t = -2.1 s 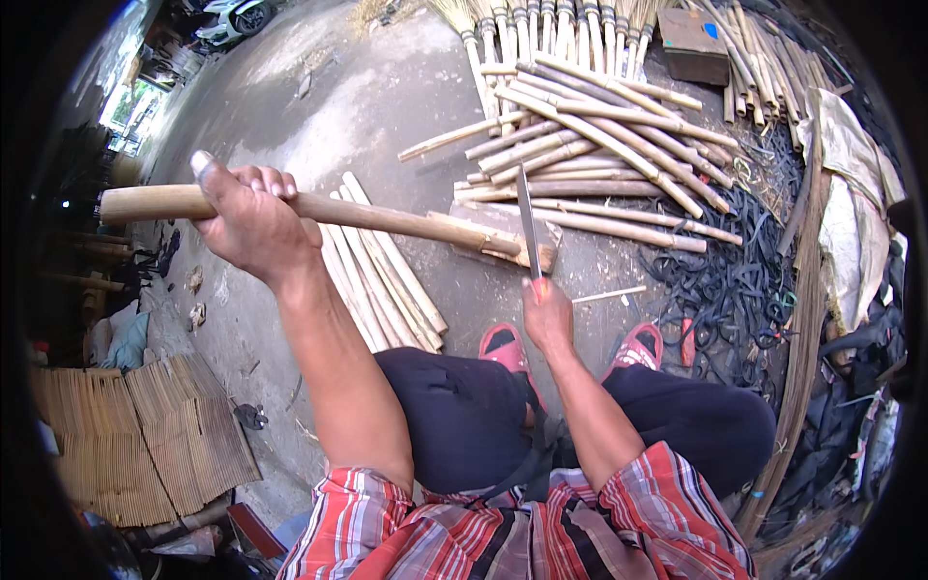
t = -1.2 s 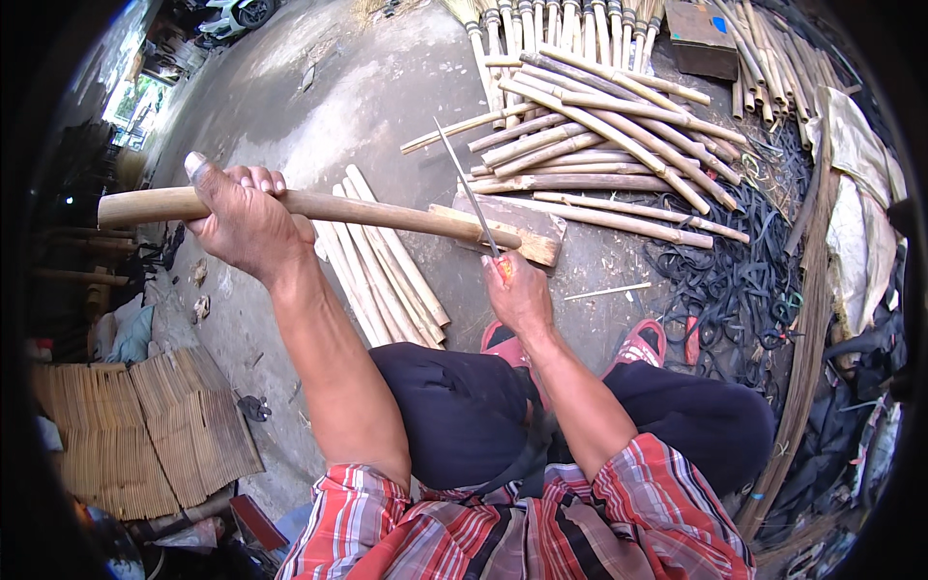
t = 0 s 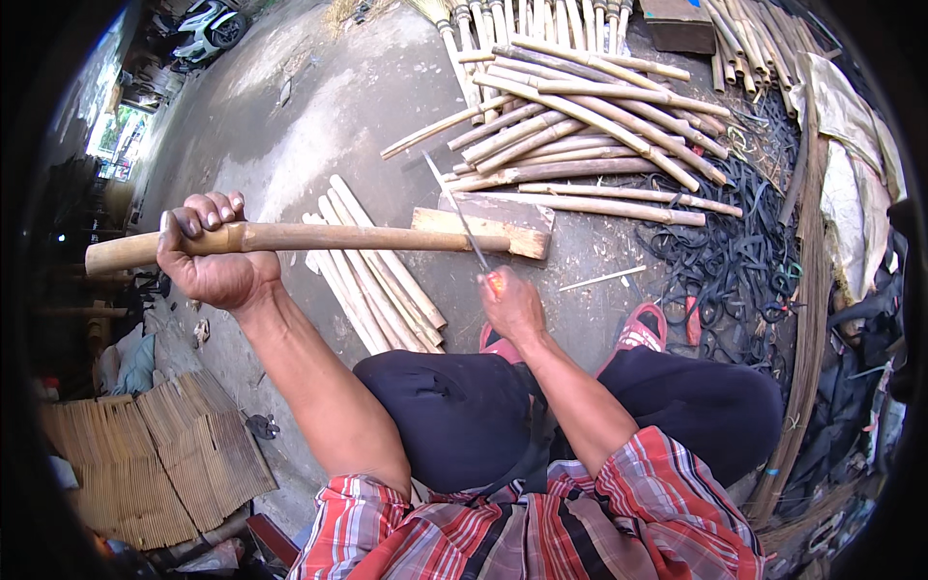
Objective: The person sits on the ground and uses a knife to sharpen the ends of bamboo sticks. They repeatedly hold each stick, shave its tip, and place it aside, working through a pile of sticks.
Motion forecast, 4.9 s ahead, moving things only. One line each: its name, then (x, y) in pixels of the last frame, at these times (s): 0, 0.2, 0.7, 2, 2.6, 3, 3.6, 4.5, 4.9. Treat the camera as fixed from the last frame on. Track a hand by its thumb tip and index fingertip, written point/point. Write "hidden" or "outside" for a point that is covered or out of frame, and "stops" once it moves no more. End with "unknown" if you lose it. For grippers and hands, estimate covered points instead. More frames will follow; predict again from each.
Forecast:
knife with orange handle: (468, 235) (482, 232) (486, 229) (472, 206) (513, 242) (521, 248) (530, 254) (583, 234) (606, 247)
tan bamboo stick: (326, 238) (324, 243) (337, 231) (330, 215) (292, 220) (290, 273) (361, 288) hidden hidden
left hand: (163, 222)/(196, 233) (149, 229)/(195, 239) (123, 286)/(194, 225) (121, 278)/(209, 202) (132, 197)/(155, 173) (218, 385)/(229, 388) (390, 377)/(407, 367) (428, 211)/(423, 215) (486, 171)/(465, 163)
right hand: (483, 280)/(497, 285) (488, 278)/(499, 284) (489, 272)/(501, 278) (487, 268)/(499, 273) (525, 291)/(533, 295) (533, 297)/(541, 302) (540, 298)/(552, 304) (566, 278)/(568, 288) (587, 290)/(587, 301)

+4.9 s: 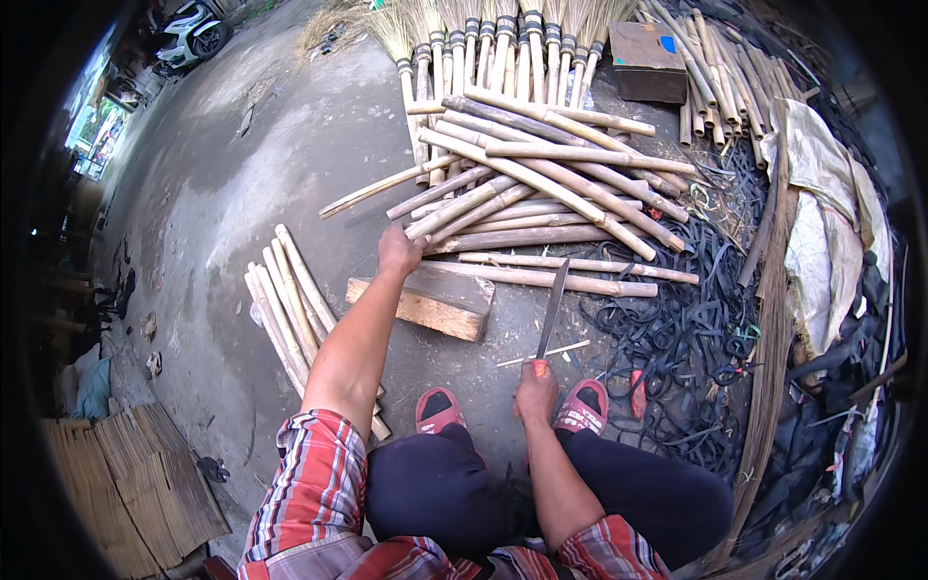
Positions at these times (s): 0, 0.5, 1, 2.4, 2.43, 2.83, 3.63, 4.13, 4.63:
knife with orange handle: (550, 319) (545, 285) (501, 294) (344, 348) (338, 349) (285, 395) (326, 370) (324, 362) (270, 387)
greenish-gray bamboo stick: (461, 206) (406, 219) (223, 441) outside outside hidden hidden hidden outside
left hand: (427, 238)/(406, 227) (306, 238)/(307, 242) (44, 363)/(66, 320) unknown
right hand: (527, 364)/(527, 373) (522, 343)/(524, 350) (483, 359)/(494, 360) (373, 429)/(395, 423) (370, 433)/(392, 425) (334, 483)/(353, 467) (355, 452)/(374, 441) (338, 448)/(361, 441) (336, 452)/(359, 442)

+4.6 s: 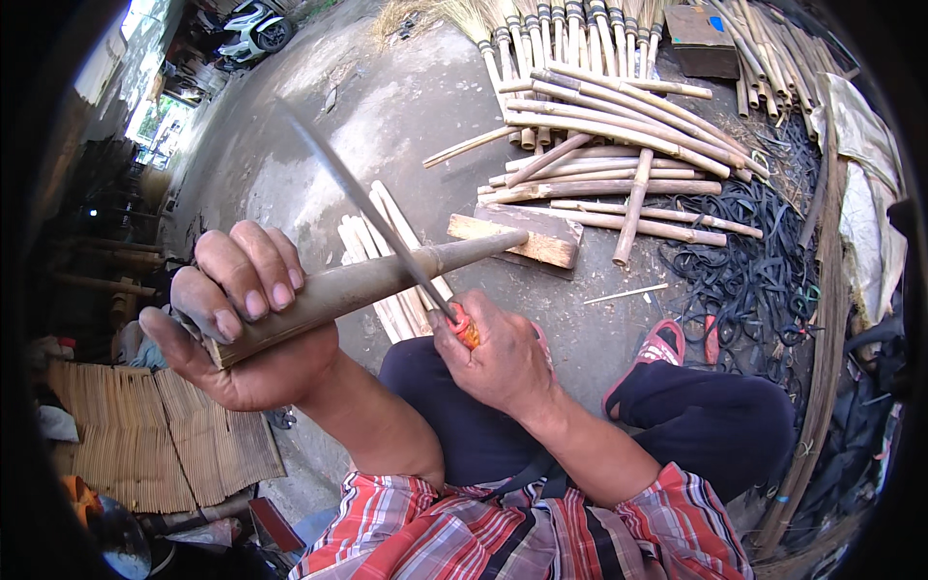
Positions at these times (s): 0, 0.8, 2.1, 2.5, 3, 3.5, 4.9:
knife with orange handle: (399, 246) (463, 228) (386, 261) (460, 234) (546, 266) (548, 264) (683, 247)
greenish-gray bamboo stick: (389, 275) (398, 271) (400, 288) (398, 259) (375, 182) (395, 297) hidden
brown bamboo stick: (634, 206) (634, 206) (634, 206) (634, 206) (634, 206) (634, 206) (583, 226)
left hand: (145, 335)/(235, 345) (134, 356)/(230, 342) (156, 313)/(248, 367) (132, 322)/(207, 281) (441, 193)/(425, 184) (406, 295)/(399, 304) (534, 276)/(546, 280)
right hand: (451, 311)/(472, 308) (471, 308)/(489, 305) (458, 348)/(479, 334) (493, 302)/(505, 301) (555, 311)/(566, 316) (561, 309)/(572, 317) (654, 266)/(647, 275)

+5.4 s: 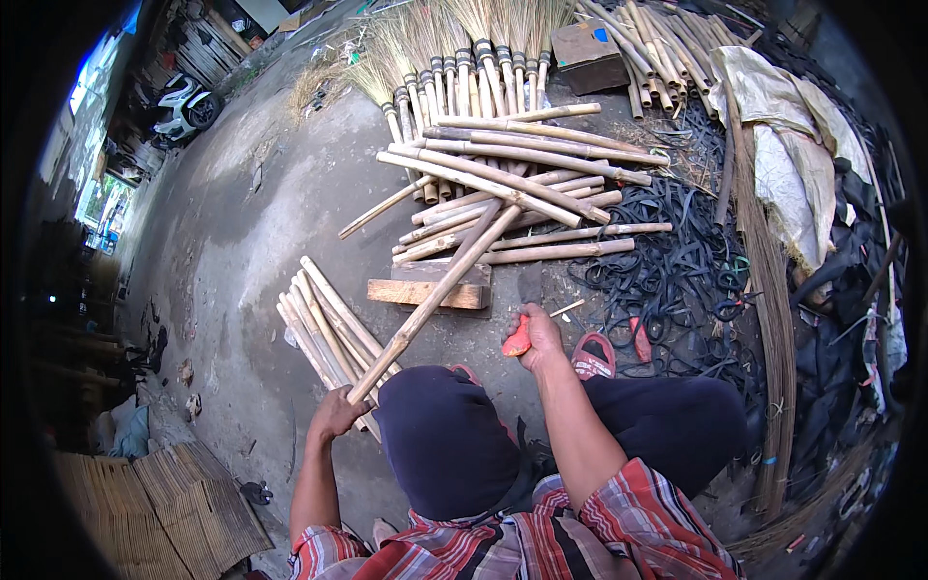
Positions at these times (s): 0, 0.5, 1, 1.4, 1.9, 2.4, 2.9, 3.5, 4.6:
knife with orange handle: (519, 331) (518, 251) (451, 290) (439, 250) (403, 254) (395, 256) (403, 286) (442, 291) (392, 276)
brown bamboo stick: (438, 297) (489, 275) (437, 221) (256, 301) (268, 306) (247, 317) (247, 320) (249, 316) (261, 321)
left hand: (372, 403)/(358, 397) (380, 387)/(369, 373) (460, 223)/(436, 208) (85, 272)/(119, 243) (113, 305)/(151, 280) (112, 326)/(152, 306) (118, 328)/(158, 310) (108, 379)/(136, 297) (115, 416)/(131, 319)
right hand: (521, 304)/(519, 310) (508, 294)/(508, 298) (444, 319)/(450, 328) (451, 308)/(466, 306) (429, 323)/(441, 318) (411, 329)/(427, 325) (423, 337)/(440, 338) (441, 332)/(457, 340) (415, 331)/(430, 332)

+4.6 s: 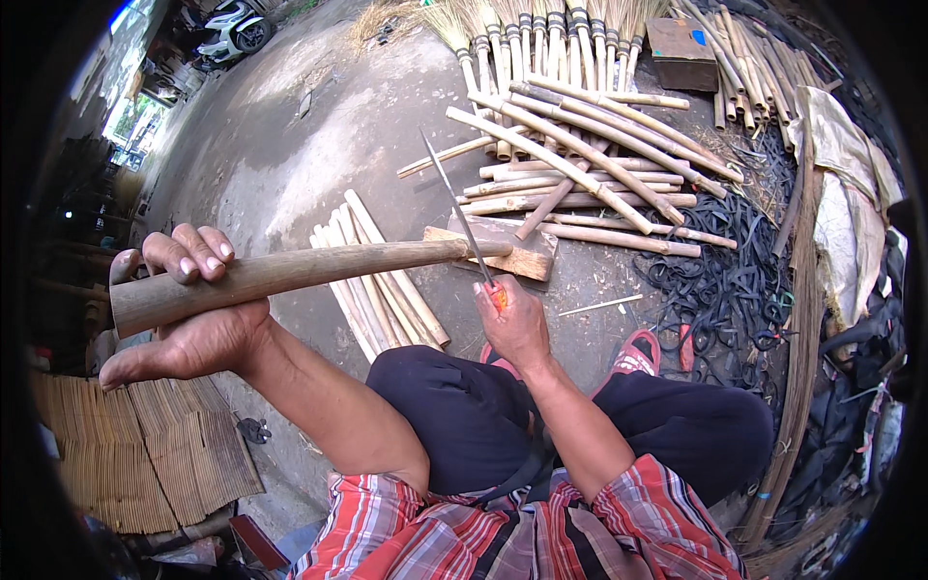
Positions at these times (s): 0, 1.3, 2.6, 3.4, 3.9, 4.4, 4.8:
knife with orange handle: (467, 229) (498, 242) (510, 288) (517, 285) stops
brown bamboo stick: (336, 264) (352, 263) (349, 166) (364, 287) (380, 278) hidden hidden
left hand: (109, 380)/(142, 244) (106, 351)/(131, 252) (407, 189)/(390, 182) (396, 324)/(380, 328) (400, 314)/(374, 314) (443, 351)/(425, 349) (470, 344)/(455, 346)
right hand: (484, 295)/(496, 299) (491, 294)/(504, 299) (518, 329)/(529, 327) (533, 331)/(543, 334) stops

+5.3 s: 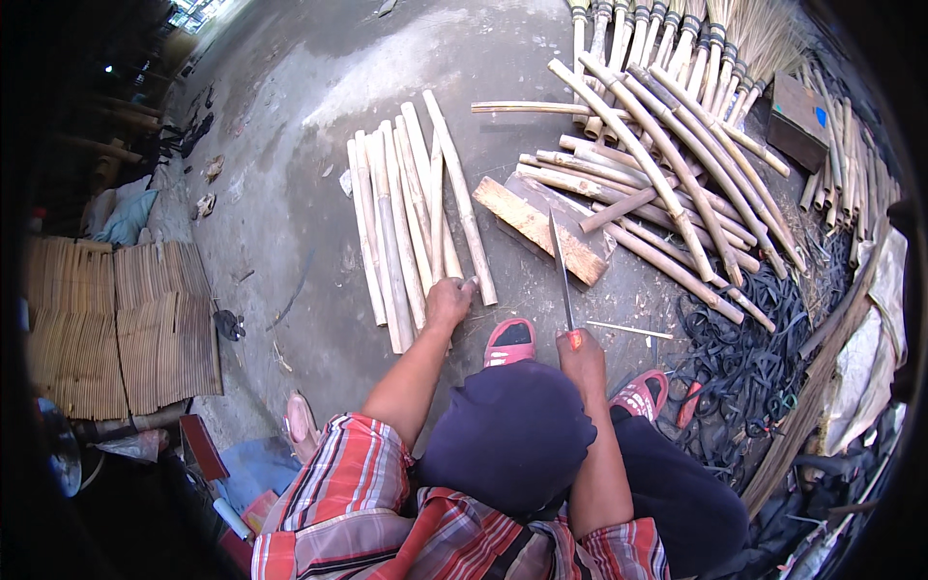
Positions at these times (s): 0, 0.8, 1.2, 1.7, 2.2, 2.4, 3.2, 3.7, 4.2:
knife with orange handle: (564, 283) (612, 269) (666, 302) (679, 307) (681, 310) (682, 305) (646, 247) (609, 232) (543, 224)
long pale bamboo stick: (645, 159) (645, 159) (645, 159) (658, 156) (651, 178) (649, 173) (517, 126) (494, 263) (457, 225)
left hand: (479, 294)/(460, 288) (529, 177)/(520, 174) (628, 140)/(611, 150) (645, 125)/(637, 136) (633, 125)/(628, 137) (619, 109)/(631, 129) outside/(460, 21) unknown
right hand: (562, 336)/(569, 342) (588, 320)/(587, 328) (632, 328)/(624, 336) (643, 327)/(636, 332) (641, 334)/(633, 340) (641, 331)/(633, 338) (603, 294)/(598, 301) (584, 304)/(591, 306) (530, 298)/(544, 295)

